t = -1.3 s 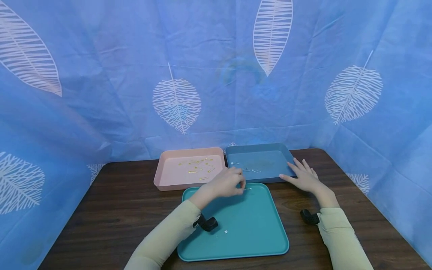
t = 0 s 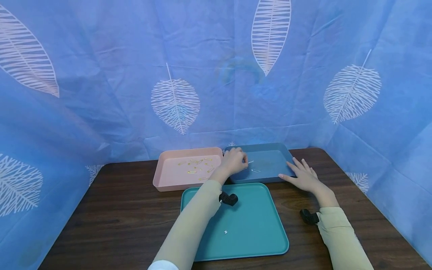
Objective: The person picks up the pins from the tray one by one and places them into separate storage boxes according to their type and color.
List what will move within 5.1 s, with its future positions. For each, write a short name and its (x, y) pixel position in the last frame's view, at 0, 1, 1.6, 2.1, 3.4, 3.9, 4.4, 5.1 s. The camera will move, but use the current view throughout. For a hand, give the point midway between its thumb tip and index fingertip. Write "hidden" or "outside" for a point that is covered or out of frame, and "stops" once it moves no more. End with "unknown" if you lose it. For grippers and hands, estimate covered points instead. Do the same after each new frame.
left hand: (252, 164) (249, 158) (247, 164) (244, 177) (224, 225) (222, 236) (221, 236) (225, 229)

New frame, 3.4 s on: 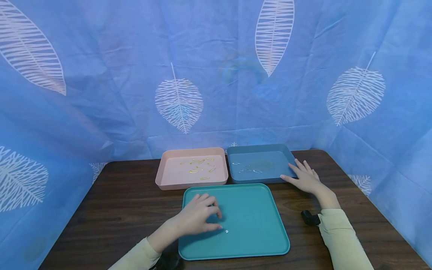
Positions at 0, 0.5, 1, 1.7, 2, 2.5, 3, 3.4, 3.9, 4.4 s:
silver safety pin: (225, 231) (225, 231) (223, 235) (229, 229) (235, 220) (243, 208) (247, 193) (252, 181) (253, 173) hidden
left hand: (226, 224) (224, 235) (223, 235) (226, 228) (233, 219) (242, 206) (246, 193) (250, 182) (252, 174) (252, 170)

